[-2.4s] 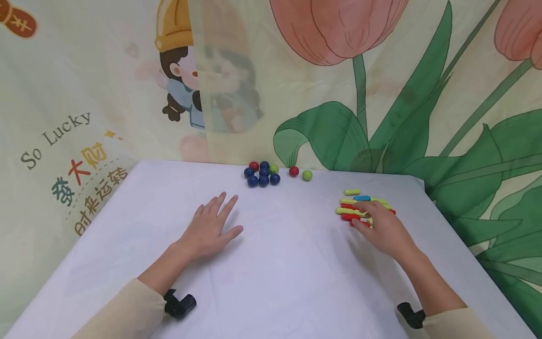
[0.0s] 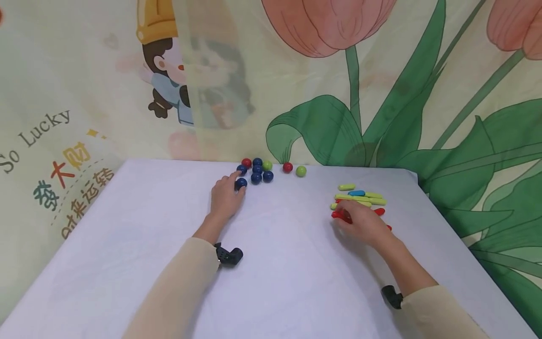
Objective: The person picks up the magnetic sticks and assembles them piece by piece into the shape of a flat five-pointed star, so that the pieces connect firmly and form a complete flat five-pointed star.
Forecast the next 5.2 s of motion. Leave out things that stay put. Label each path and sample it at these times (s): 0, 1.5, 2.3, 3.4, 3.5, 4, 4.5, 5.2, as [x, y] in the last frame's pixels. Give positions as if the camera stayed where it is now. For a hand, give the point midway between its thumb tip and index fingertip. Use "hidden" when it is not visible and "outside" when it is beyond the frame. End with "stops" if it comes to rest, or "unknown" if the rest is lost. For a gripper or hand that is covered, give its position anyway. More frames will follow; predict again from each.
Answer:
dark blue magnetic ball: [240, 184] [262, 215] [265, 219] [267, 225] stops
red magnetic stick: [343, 217] [288, 219] [280, 221] [280, 223] [280, 221] [275, 215] [270, 212] [269, 211]
left hand: [241, 180] [264, 215] [266, 219] [269, 226] stops
right hand: [335, 220] [284, 221] [277, 223] [282, 218] [282, 219] [276, 217] [279, 211] [324, 191]

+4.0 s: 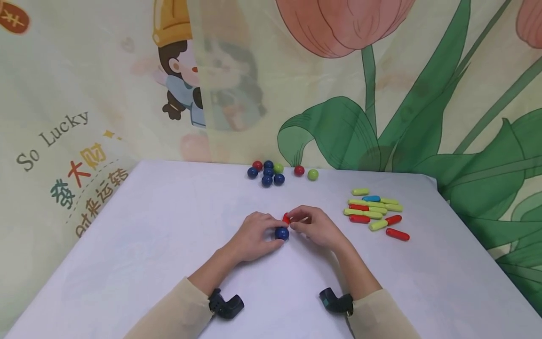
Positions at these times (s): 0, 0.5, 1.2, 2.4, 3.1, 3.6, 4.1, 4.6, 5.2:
dark blue magnetic ball: [282, 234] [280, 232] [279, 231] [277, 228] [277, 229] [274, 225] stops
red magnetic stick: [286, 219] [281, 216] [280, 215] [277, 212] [277, 212] [269, 208] [266, 206] stops
red magnetic stick: [398, 234] [398, 234] hidden [397, 234] [396, 227] [386, 207] [360, 205] [327, 208] [295, 214]
left hand: [284, 235] [283, 233] [282, 232] [280, 230] [280, 230] [276, 227] stops
right hand: [287, 222] [290, 215] [338, 195] [397, 228] [395, 229] [385, 207] [356, 204] [324, 210] [291, 215]

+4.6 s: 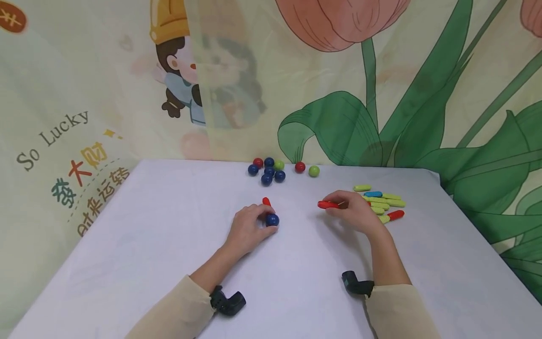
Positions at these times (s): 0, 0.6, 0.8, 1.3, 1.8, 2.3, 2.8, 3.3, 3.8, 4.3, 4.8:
red magnetic stick: [328, 204] [296, 210] [293, 213] [290, 216] stops
right hand: [324, 206] [292, 212] [289, 215] [286, 218] [287, 218] [293, 207] [314, 178] [315, 172] [312, 170] [313, 170] [315, 163]

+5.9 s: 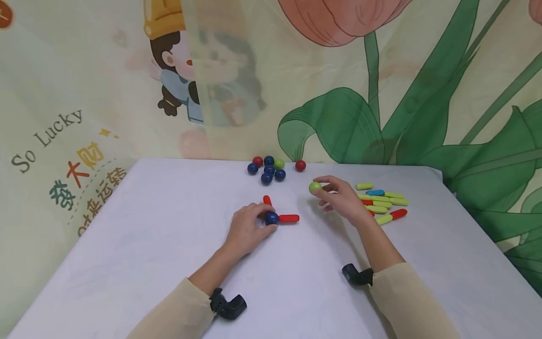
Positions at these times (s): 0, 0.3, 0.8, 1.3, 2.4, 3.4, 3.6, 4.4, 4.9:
light green magnetic ball: [315, 188] [317, 195] [315, 215] [306, 219] stops
light green magnetic stick: [384, 219] [384, 219] [384, 219] [384, 219] [384, 219] [384, 219] [382, 220] [380, 218] [375, 213]
right hand: [313, 186] [315, 194] [312, 214] [307, 219] [344, 198] [383, 206] [387, 212] [378, 222] [372, 216]

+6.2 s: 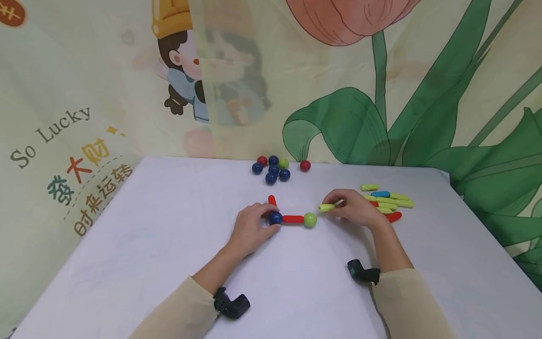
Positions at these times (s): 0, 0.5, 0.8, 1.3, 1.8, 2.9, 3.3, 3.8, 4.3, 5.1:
dark blue magnetic ball: [275, 218] [275, 218] [275, 218] [275, 218] [272, 214] [258, 212] stops
red magnetic stick: [293, 219] [293, 219] [293, 217] [293, 220] [289, 219] [272, 227] stops
light green magnetic ball: [310, 219] [310, 219] [310, 216] [310, 221] [306, 222] [282, 239] [276, 241] stops
light green magnetic stick: [327, 207] [321, 210] [318, 207] [318, 211] [317, 213] [300, 238] [294, 241] stops
left hand: [278, 219] [278, 219] [278, 219] [278, 219] [274, 215] [264, 208] stops
right hand: [325, 210] [318, 213] [316, 208] [316, 213] [313, 216] [295, 214] [289, 185] [287, 179] [284, 180] [286, 184]

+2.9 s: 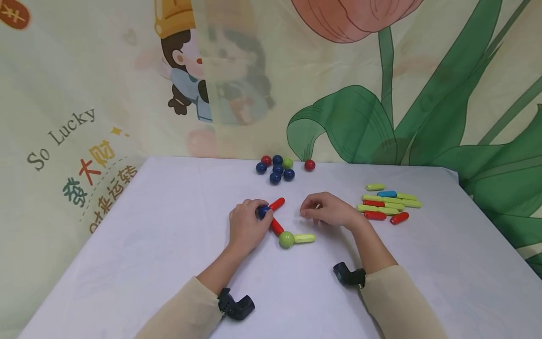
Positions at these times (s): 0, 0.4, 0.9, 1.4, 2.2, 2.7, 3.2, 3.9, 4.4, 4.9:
red magnetic stick: [277, 204] [276, 204] [276, 204] [276, 203] [277, 203] [281, 203] [285, 205] [282, 208] [279, 211] [273, 216]
red magnetic stick: [276, 227] [273, 227] [272, 228] [273, 227] [272, 226] [274, 224] [272, 225] [274, 232] [274, 238] [275, 245]
light green magnetic ball: [286, 239] [280, 241] [281, 242] [282, 241] [281, 240] [279, 239] [275, 241] [279, 247] [282, 252] [287, 257]
light green magnetic stick: [305, 238] [299, 242] [298, 243] [298, 240] [299, 240] [298, 242] [293, 247] [298, 250] [301, 252] [305, 253]
dark blue magnetic ball: [289, 174] [289, 174] [289, 174] [289, 176] [293, 183] [303, 193] [301, 201] [295, 202] [288, 203] [282, 207]
right hand: [299, 214] [293, 185] [292, 179] [288, 179] [290, 183] [299, 193] [297, 201] [321, 199] [346, 199] [374, 214]

